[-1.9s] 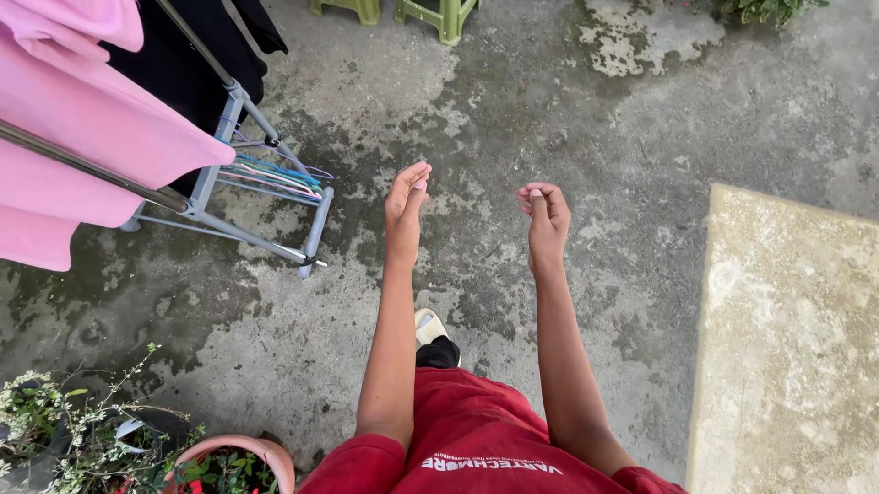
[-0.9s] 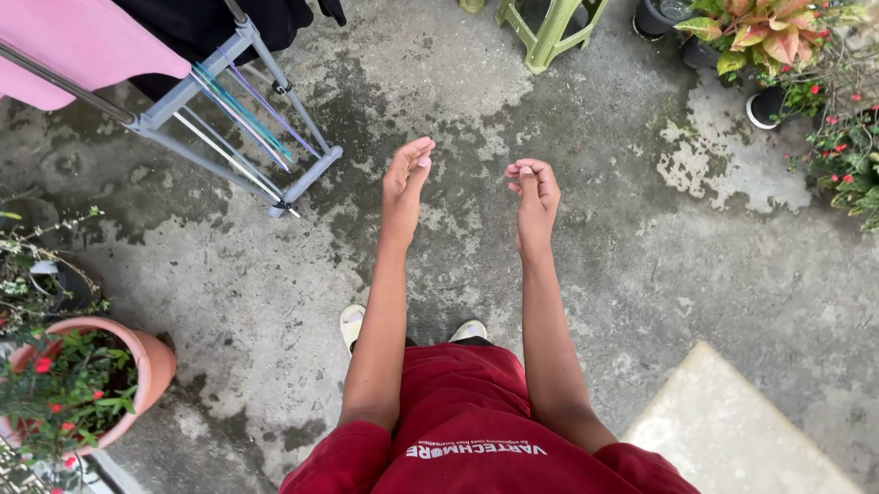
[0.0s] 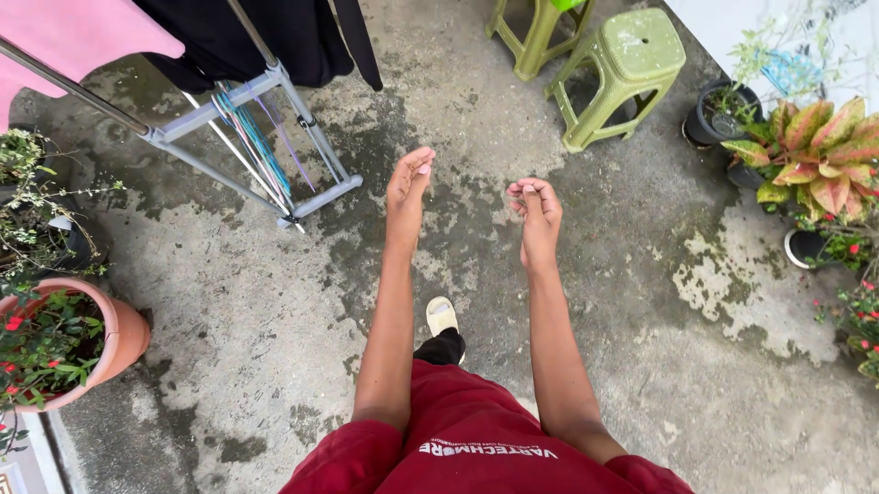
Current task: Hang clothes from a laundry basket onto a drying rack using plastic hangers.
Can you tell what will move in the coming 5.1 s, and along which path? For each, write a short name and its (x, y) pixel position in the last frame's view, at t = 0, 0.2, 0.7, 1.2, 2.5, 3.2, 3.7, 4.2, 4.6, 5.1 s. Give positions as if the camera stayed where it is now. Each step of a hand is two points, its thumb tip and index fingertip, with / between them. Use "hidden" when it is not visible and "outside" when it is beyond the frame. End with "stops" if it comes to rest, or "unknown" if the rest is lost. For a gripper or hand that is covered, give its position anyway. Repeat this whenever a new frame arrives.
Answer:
left hand: (426, 171)/(428, 154) (441, 129)/(443, 114) (484, 56)/(482, 45) (560, 17)/(553, 6) outside outside outside outside outside outside
right hand: (529, 189)/(521, 186) (540, 144)/(532, 142) (579, 62)/(571, 61) outside outside outside outside outside outside outside

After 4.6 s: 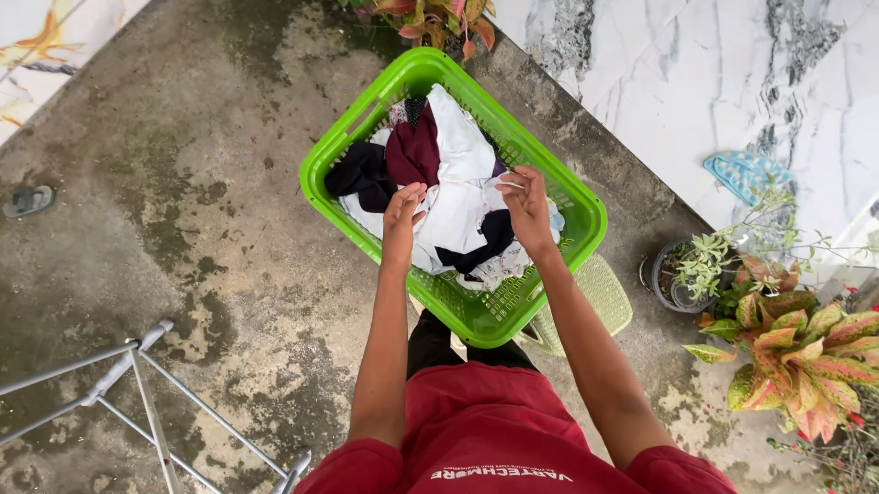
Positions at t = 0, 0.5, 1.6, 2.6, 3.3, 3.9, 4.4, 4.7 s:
white T-shirt with purple print: (459, 181) (454, 172) (489, 213) (515, 211) (482, 196) (306, 286) (171, 384) (113, 407)
left hand: (413, 195)/(419, 184) (442, 218)/(426, 204) (489, 223)/(497, 212) (491, 194)/(490, 180) (407, 222)/(419, 202) (223, 329)/(224, 297) (68, 453)/(54, 446) (31, 471)/(25, 478)
right hand: (510, 191)/(514, 171) (473, 220)/(478, 198) (501, 208)/(485, 212) (577, 202)/(543, 192) (574, 175)/(560, 165) (345, 261)/(335, 239) (172, 316)/(176, 310) (130, 325)/(134, 319)

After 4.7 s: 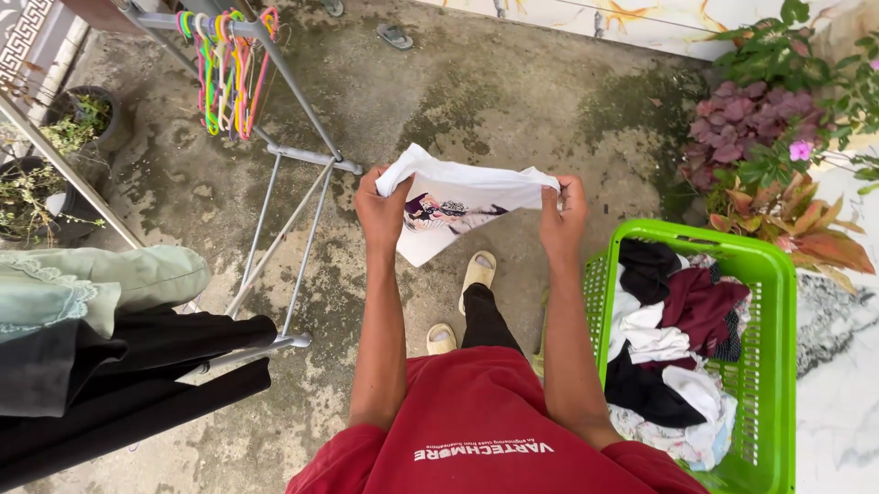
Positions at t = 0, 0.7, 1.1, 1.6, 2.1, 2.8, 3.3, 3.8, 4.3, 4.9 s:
white T-shirt with purple print: (456, 199) (494, 94) (503, 66) (522, 14) outside outside outside outside outside outside
left hand: (408, 176)/(396, 174) (420, 49)/(419, 61) (450, 41)/(438, 43) outside outside outside outside outside outside outside
right hand: (546, 183)/(548, 182) (554, 24)/(551, 25) (564, 13)/(562, 13) outside outside outside outside outside outside outside

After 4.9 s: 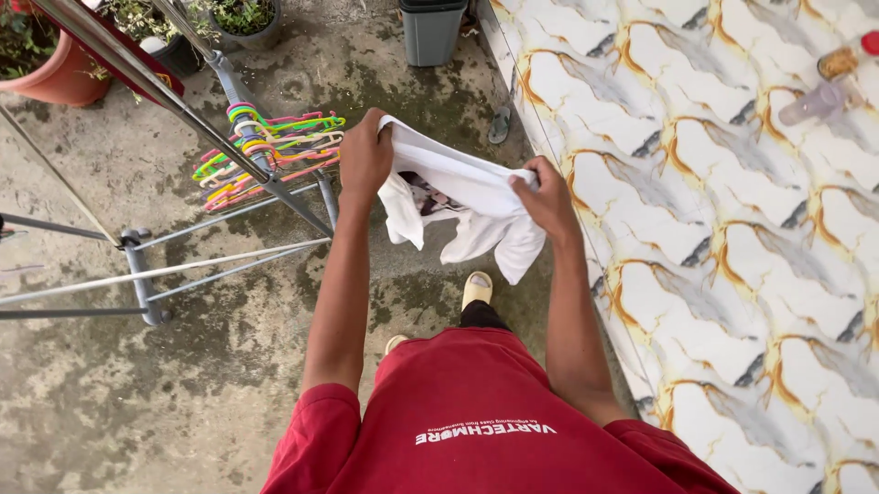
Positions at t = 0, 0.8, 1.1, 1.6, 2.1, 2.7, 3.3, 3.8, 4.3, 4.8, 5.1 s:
white T-shirt with purple print: (460, 196) (508, 129) (466, 139) (416, 167) (372, 217) (346, 219) (373, 177) (386, 187) (374, 191) (366, 176) (362, 170)
left hand: (395, 124)/(390, 121) (472, 132)/(464, 130) (417, 121)/(405, 127) (361, 159)/(353, 166) (306, 217)/(300, 227) (305, 237)/(283, 225) (357, 165)/(348, 160) (367, 175)/(365, 173) (359, 182)/(357, 182) (342, 159)/(332, 156) (335, 150)/(314, 156)
right hand: (516, 173)/(526, 171) (566, 73)/(574, 77) (507, 97)/(513, 94) (456, 105)/(453, 113) (407, 161)/(404, 156) (369, 173)/(361, 169) (352, 157)/(351, 156) (362, 164)/(367, 170) (357, 147)/(353, 148) (343, 162)/(336, 159) (347, 170)/(333, 156)

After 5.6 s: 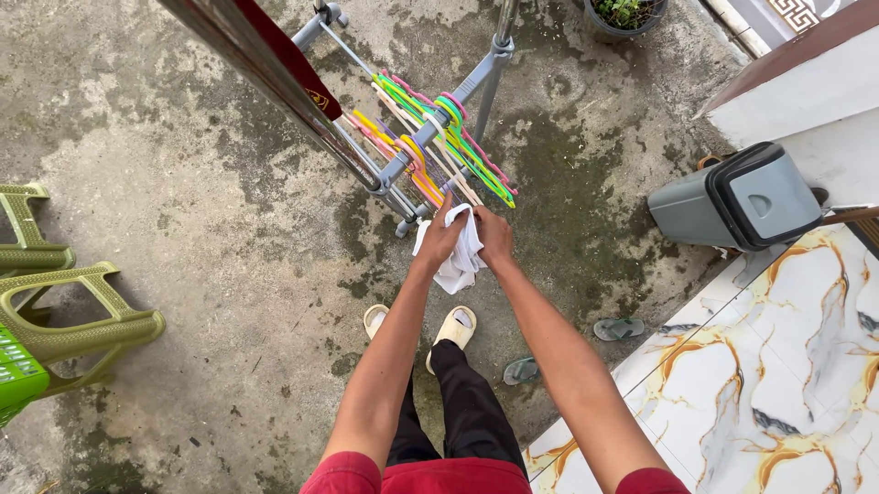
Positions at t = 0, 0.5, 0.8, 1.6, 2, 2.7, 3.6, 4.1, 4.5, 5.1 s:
white T-shirt with purple print: (456, 252) (474, 257) (486, 270) (430, 350) (363, 393) (336, 390) (383, 403) (429, 405) (524, 418) (519, 376)
purple hanger: (442, 176) (456, 175) (514, 241) (447, 381) (415, 417) (374, 388) (372, 401) (492, 415) (596, 358) (684, 363)
left hand: (467, 214)/(448, 191) (491, 219)/(494, 207) (504, 232)/(507, 226) (462, 300)/(471, 301) (445, 358)/(447, 335) (417, 358)/(410, 346) (403, 307)/(426, 312) (506, 327)/(519, 337) (552, 357)/(576, 348) (529, 340)/(571, 308)
right hand: (470, 220)/(471, 214) (501, 223)/(502, 220) (532, 256)/(535, 252) (460, 365)/(468, 361) (410, 372)/(433, 356) (406, 362)/(411, 351) (395, 395)/(388, 367) (491, 411)/(506, 397) (646, 405)/(633, 383) (770, 446)/(731, 405)

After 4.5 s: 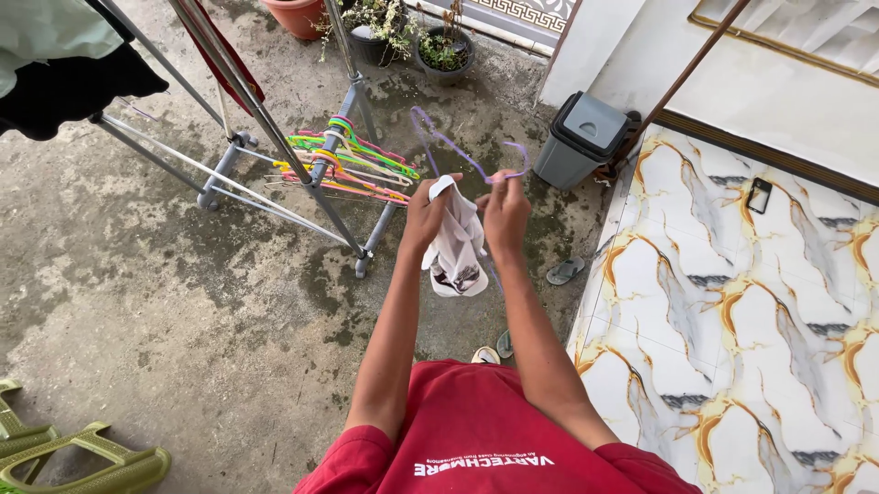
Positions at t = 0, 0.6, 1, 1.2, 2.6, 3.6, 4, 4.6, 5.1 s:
white T-shirt with purple print: (455, 240) (436, 211) (431, 233) (431, 244) (419, 247) (419, 240) (424, 243) stops
purple hanger: (464, 167) (506, 145) (489, 150) (501, 160) (508, 181) (464, 193) (474, 181) (477, 187) (466, 194)
left hand: (446, 187)/(458, 177) (429, 183)/(438, 150) (422, 175)/(418, 168) (426, 183)/(421, 185) (417, 194)/(412, 189) (420, 180)/(419, 188) (426, 184)/(428, 192) (429, 179)/(432, 191) (397, 168)/(404, 178)
right hand: (499, 175)/(493, 175) (564, 159)/(543, 156) (569, 156)/(545, 169) (571, 154)/(547, 168) (571, 166)/(545, 177) (510, 179)/(495, 194) (532, 172)/(512, 184) (521, 176)/(503, 188) (514, 177)/(500, 194)

